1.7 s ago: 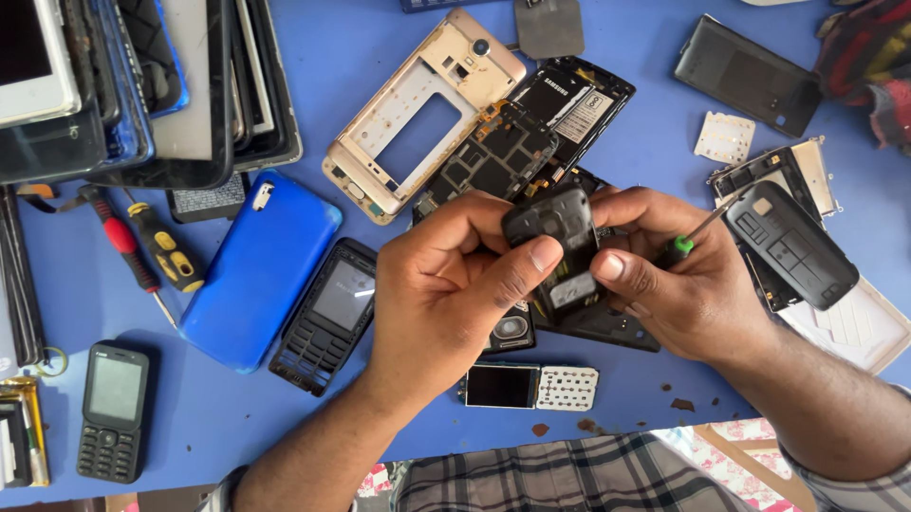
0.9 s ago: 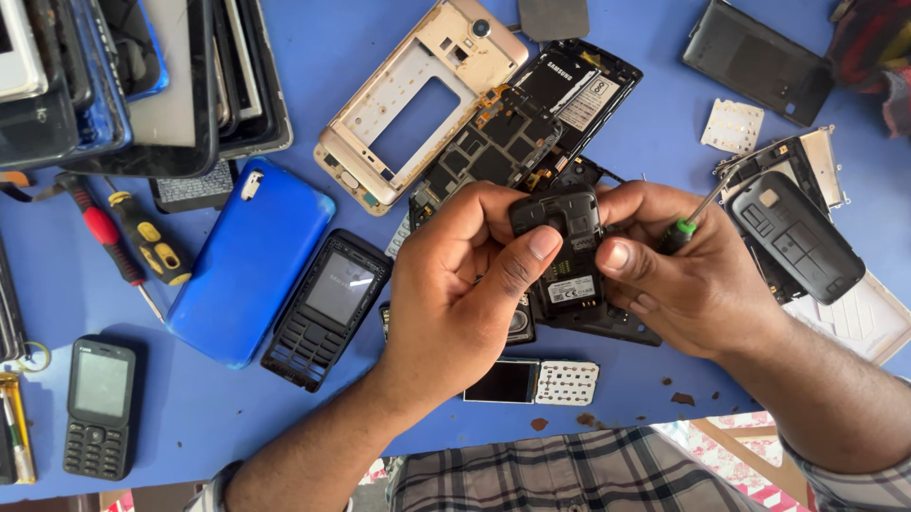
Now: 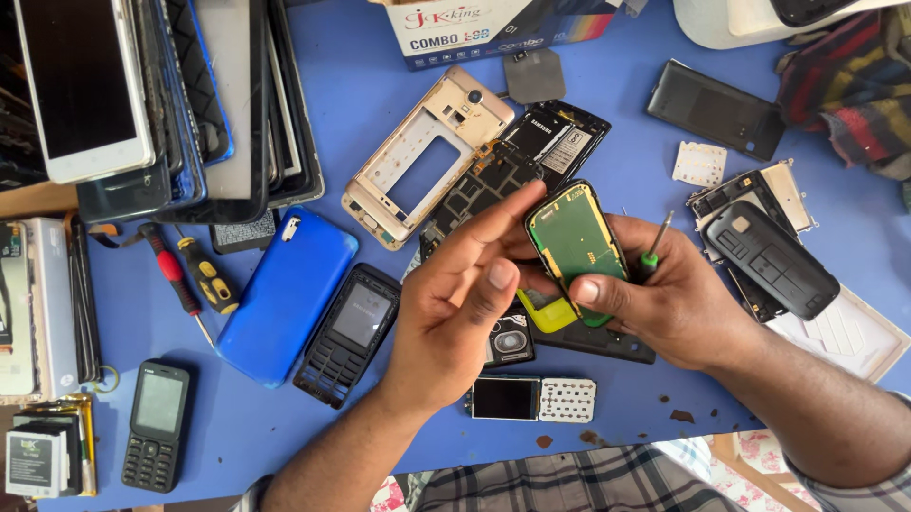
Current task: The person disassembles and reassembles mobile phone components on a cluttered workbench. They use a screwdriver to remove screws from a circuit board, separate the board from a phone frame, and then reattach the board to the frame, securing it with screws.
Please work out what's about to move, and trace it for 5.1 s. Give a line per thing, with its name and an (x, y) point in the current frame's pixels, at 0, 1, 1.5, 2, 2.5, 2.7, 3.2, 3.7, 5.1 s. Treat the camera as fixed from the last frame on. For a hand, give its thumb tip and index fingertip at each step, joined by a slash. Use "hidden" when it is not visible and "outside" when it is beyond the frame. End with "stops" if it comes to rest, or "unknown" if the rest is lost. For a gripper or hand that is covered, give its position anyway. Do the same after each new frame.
small black phone body with green circuit board: (578, 252) (571, 270) (571, 275) (560, 283) (561, 293) (560, 294) (559, 288) (484, 240) (520, 237)
green-handled screwdriver: (649, 262) (639, 300) (641, 311) (629, 317) (632, 326) (630, 325) (632, 320) (622, 255) (592, 239)
left hand: (514, 271)/(535, 189) (550, 279)/(548, 246) (552, 278)/(546, 255) (536, 271)/(558, 220) (545, 282)/(569, 241) (547, 283)/(569, 246) (530, 267)/(564, 234) (479, 226)/(475, 197) (528, 246)/(534, 189)
right hand: (581, 290)/(559, 260) (578, 298)/(563, 289) (584, 302)/(570, 293) (573, 312)/(565, 301) (574, 323)/(592, 327) (573, 323)/(588, 324) (577, 316)/(569, 308) (589, 286)/(573, 220) (611, 252)/(584, 221)

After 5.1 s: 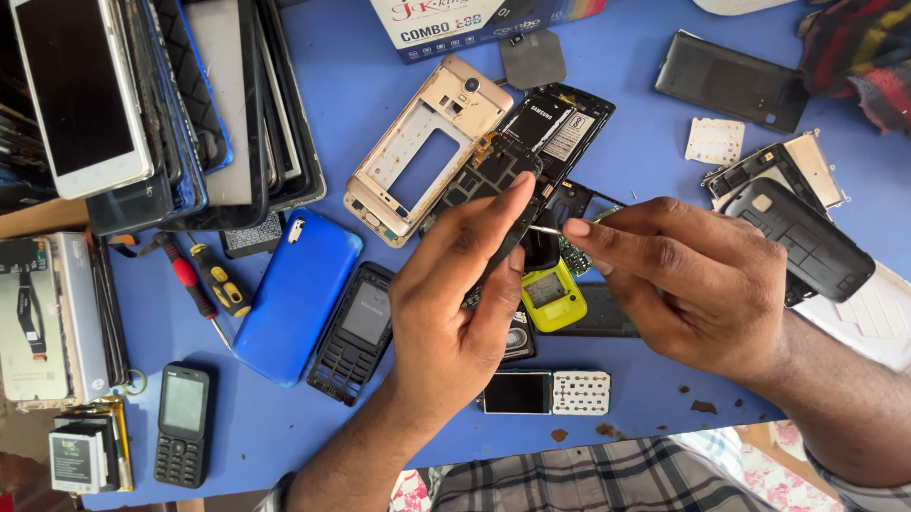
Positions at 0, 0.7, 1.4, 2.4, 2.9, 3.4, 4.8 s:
small black phone body with green circuit board: (510, 242) (508, 254) (514, 247) (514, 273) (508, 259) (508, 263) (518, 273)
green-handled screwdriver: (592, 238) (594, 254) (610, 251) (607, 235) (627, 198) (589, 264) (579, 263)
left hand: (521, 249)/(520, 192) (524, 259)/(535, 210) (524, 240)/(531, 193) (512, 248)/(533, 218) (495, 247)/(514, 185) (488, 266)/(491, 222) (507, 260)/(490, 229)
right hand: (616, 249)/(580, 220) (625, 268)/(578, 230) (607, 259)/(572, 228) (614, 238)/(608, 192) (620, 236)/(585, 216) (559, 329)/(559, 270) (593, 272)/(585, 307)

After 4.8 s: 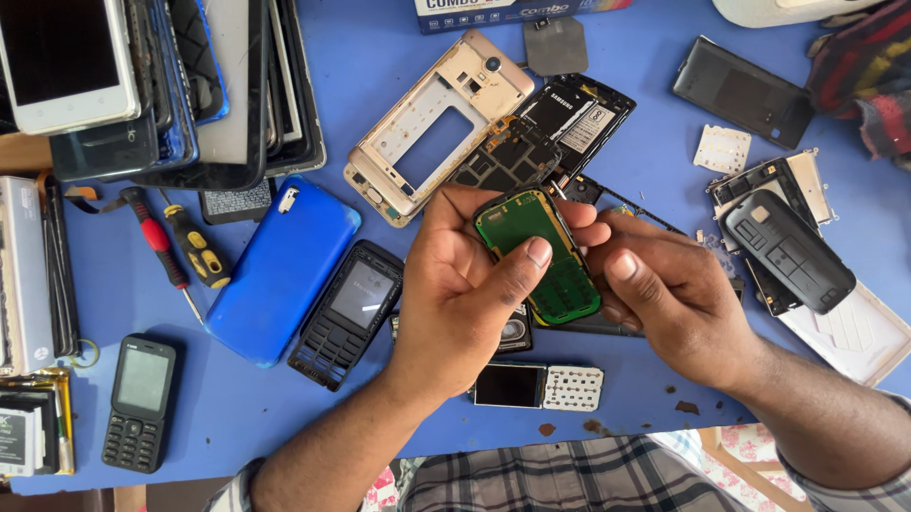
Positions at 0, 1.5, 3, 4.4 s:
green-handled screwdriver: (598, 252) (614, 279) stops
left hand: (540, 241)/(519, 208) (546, 256)/(565, 214) (552, 254)/(572, 218) (545, 240)/(554, 190)
right hand: (616, 262)/(598, 298) (571, 301)/(579, 285) (560, 302)/(567, 273) (553, 323)/(581, 296)

